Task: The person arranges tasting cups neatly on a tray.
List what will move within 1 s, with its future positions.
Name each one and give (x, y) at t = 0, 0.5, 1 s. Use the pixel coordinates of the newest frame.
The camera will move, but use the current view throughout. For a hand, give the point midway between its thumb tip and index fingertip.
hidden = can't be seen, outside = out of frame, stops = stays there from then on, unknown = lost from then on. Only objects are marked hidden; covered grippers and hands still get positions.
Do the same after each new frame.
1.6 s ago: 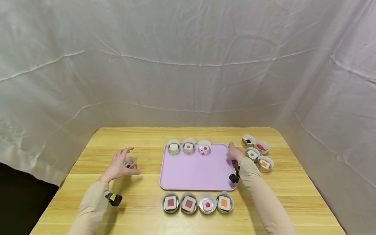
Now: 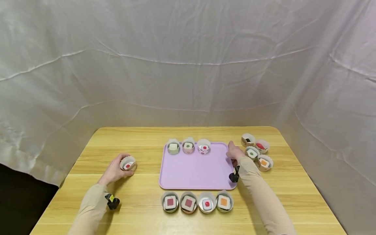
clear tasting cup with red-centered sushi piece: (128, 164) (130, 163) (137, 160)
left hand: (133, 165) (135, 163) (142, 160)

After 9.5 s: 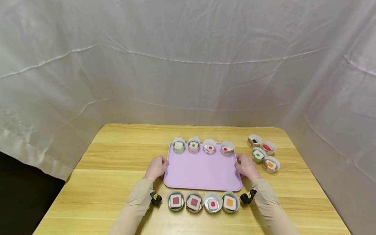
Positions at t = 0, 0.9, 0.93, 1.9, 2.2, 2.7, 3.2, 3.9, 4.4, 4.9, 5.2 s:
clear tasting cup with black-centered sushi piece: (254, 141) (254, 141) (254, 141) (254, 141) hidden hidden hidden (250, 138) (246, 133) (243, 130) (239, 131)
right hand: (237, 161) (248, 140) (249, 139) (250, 135) (250, 137) (250, 139) (250, 140) (249, 136) (247, 132) (244, 129) (240, 129)

